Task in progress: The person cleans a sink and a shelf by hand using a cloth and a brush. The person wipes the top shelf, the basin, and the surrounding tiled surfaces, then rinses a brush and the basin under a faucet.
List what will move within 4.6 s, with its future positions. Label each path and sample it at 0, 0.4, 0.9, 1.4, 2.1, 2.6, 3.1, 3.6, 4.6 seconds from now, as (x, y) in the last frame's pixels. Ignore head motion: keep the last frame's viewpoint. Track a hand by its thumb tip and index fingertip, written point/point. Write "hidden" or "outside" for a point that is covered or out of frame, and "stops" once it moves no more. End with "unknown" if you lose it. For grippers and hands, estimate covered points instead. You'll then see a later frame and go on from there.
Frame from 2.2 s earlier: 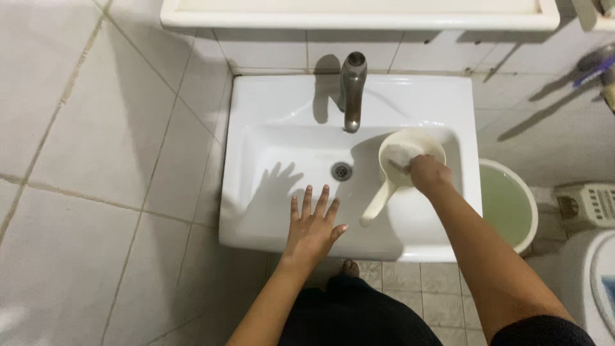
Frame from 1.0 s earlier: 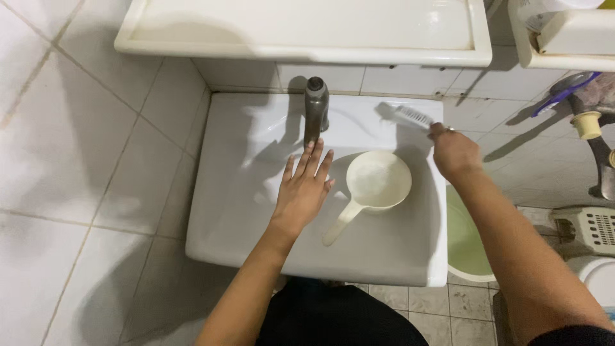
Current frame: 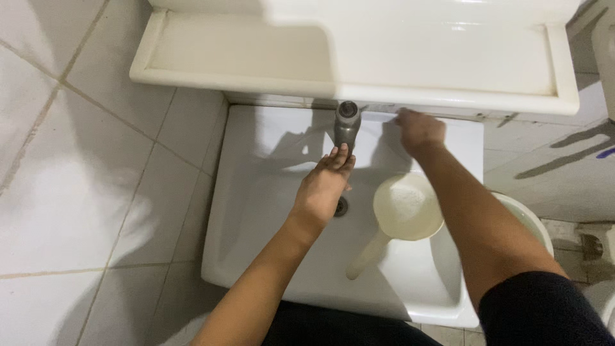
white scrub brush with purple bristles: (386, 112) (401, 113) (500, 129) (391, 111) (495, 122) (469, 121) (445, 120) hidden hidden
right hand: (401, 121)/(399, 120) (419, 123)/(418, 121) (517, 140)/(521, 147) (408, 113)/(410, 116) (511, 134)/(512, 141) (507, 80)/(507, 81) (462, 134)/(465, 133) (452, 80)/(452, 67) (447, 80)/(445, 75)

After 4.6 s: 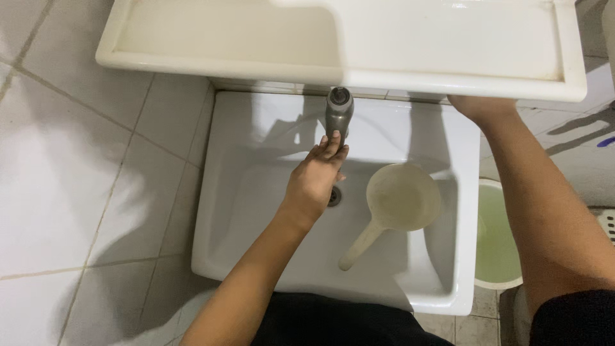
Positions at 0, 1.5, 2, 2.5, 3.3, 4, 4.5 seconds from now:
white scrub brush with purple bristles: hidden hidden hidden (321, 96) (298, 84) (253, 103) (294, 89)
left hand: (335, 174)/(344, 148) (332, 173)/(343, 148) (338, 175)/(342, 148) (339, 177)/(346, 152) (320, 93)/(317, 87) (271, 95)/(273, 99) (296, 94)/(283, 93)
right hand: (445, 63)/(444, 57) (385, 64)/(387, 51) (371, 99)/(379, 96) (351, 100)/(351, 93) (352, 72)/(348, 63) (316, 87)/(307, 68) (334, 81)/(336, 84)

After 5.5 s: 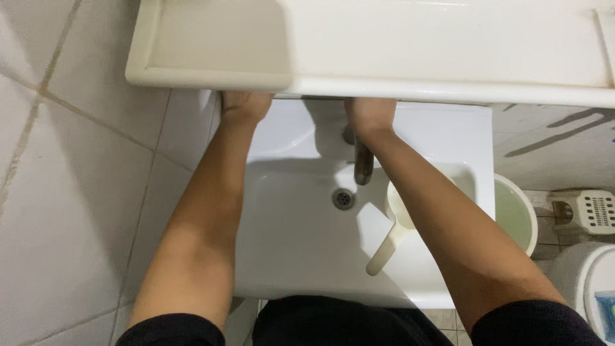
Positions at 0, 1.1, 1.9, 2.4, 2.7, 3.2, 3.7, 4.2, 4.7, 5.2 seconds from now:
white scrub brush with purple bristles: hidden (273, 97) (275, 124) hidden hidden hidden hidden (273, 97) (258, 99) hidden
left hand: (272, 74)/(263, 58) (270, 113)/(253, 124) (278, 141)/(294, 153) (267, 140)/(264, 160) (259, 139)/(252, 155) (258, 140)/(247, 148) (259, 141)/(249, 143) (258, 147)/(246, 150) (254, 145)/(242, 150) (257, 144)/(248, 147)
right hand: (357, 95)/(356, 96) (355, 89)/(357, 94) (270, 120)/(285, 150) (315, 82)/(314, 80) (276, 72)/(272, 58) (282, 84)/(287, 85) (260, 82)/(267, 73) (282, 99)/(291, 97) (273, 102)/(278, 100) (306, 82)/(313, 79)

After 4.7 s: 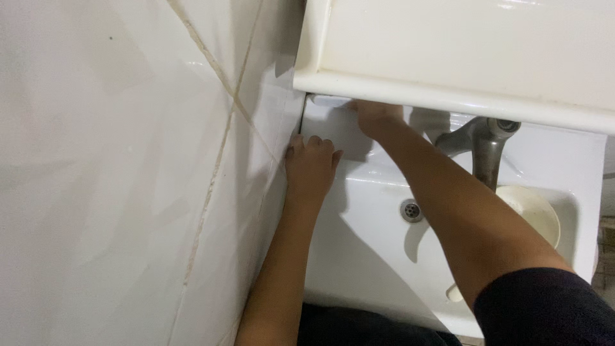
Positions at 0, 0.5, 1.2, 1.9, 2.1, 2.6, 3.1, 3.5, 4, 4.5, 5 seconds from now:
white scrub brush with purple bristles: (336, 102) hidden hidden (363, 123) (351, 122) (346, 174) (436, 250) (496, 257) (521, 269) (499, 260) (490, 254)
cream plastic water dipper: (527, 215) (527, 215) (527, 215) (527, 215) (527, 215) (527, 215) (527, 215) (506, 235) (493, 230) stops
metal faucet handle: (506, 126) (506, 126) (506, 126) (506, 126) (506, 126) (506, 126) (506, 126) (506, 126) (506, 126) (490, 133) (503, 134)
left hand: (340, 152)/(326, 155) (343, 152)/(330, 153) (361, 152)/(355, 113) (352, 170)/(338, 138) (344, 166)/(334, 135) (343, 172)/(342, 153) (412, 227)/(402, 219) (468, 293)/(455, 282) (427, 214)/(415, 196) (493, 132)/(493, 115) (506, 136)/(513, 128)
right hand: (353, 107)/(356, 106) (396, 93)/(400, 90) (408, 81)/(409, 71) (376, 143)/(376, 112) (372, 142)/(361, 113) (369, 195)/(356, 166) (447, 265)/(450, 248) (505, 280)/(508, 265) (538, 291)/(523, 271) (516, 278)/(494, 263) (507, 273)/(486, 264)

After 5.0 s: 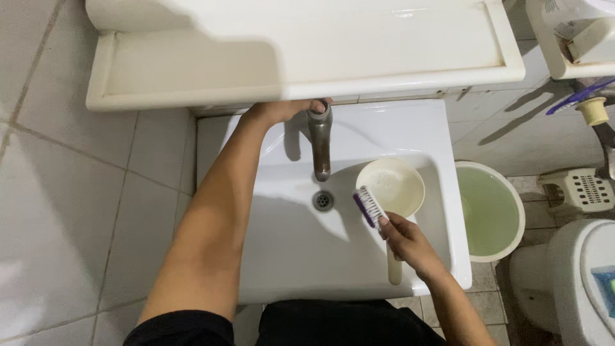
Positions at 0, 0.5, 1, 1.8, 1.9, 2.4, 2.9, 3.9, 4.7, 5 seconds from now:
white scrub brush with purple bristles: (372, 210) (354, 214) (334, 205) (308, 198) (311, 209) (304, 216) (324, 197) (327, 198) (326, 191) (333, 190)
cream plastic water dipper: (391, 190) (391, 190) (391, 190) (391, 190) (391, 190) (391, 190) (391, 190) (375, 203) (411, 189) (422, 173)
left hand: (325, 108)/(328, 100) (329, 108)/(330, 99) (300, 162)/(302, 161) (288, 188)/(312, 185) (294, 190)/(314, 192) (306, 210)/(306, 203) (329, 197)/(322, 193) (337, 200)/(325, 197) (338, 188)/(331, 198) (348, 193)/(334, 204)
right hand: (383, 221)/(376, 221) (365, 218)/(355, 226) (346, 213)/(340, 218) (307, 184)/(306, 180) (306, 186)/(305, 183) (302, 189)/(304, 190) (347, 192)/(355, 192) (387, 230)/(389, 242) (414, 219)/(420, 235) (418, 217)/(428, 233)

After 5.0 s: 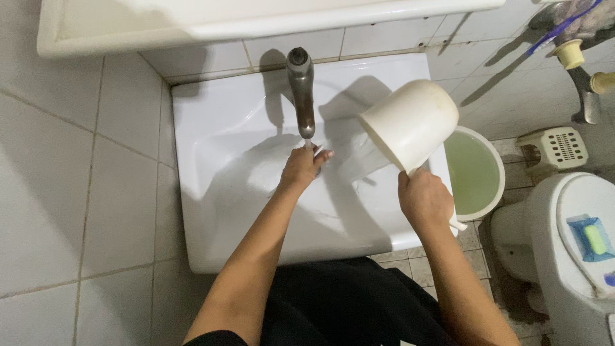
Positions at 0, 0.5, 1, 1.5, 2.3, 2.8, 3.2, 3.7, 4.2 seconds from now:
white scrub brush with purple bristles: (318, 152) (319, 167) (303, 175) (300, 177) (293, 166) (302, 154) (297, 146) (295, 136) (296, 151)
cream plastic water dipper: (408, 128) (368, 154) (358, 164) (348, 147) stops
left hand: (333, 154)/(319, 167) (320, 146)/(322, 160) (294, 148)/(312, 153) (292, 158)/(307, 157) (284, 147)/(293, 146) (277, 143)/(279, 145) (315, 84)/(285, 44) (315, 69)/(301, 44) (316, 70)/(303, 44)
right hand: (403, 174)/(413, 191) (391, 178)/(394, 199) (378, 184)/(377, 201) (311, 142)/(305, 138) (287, 132)/(297, 145) (296, 149)/(299, 140) (297, 159)/(303, 146) (296, 152)/(307, 144) (299, 165)/(314, 150)

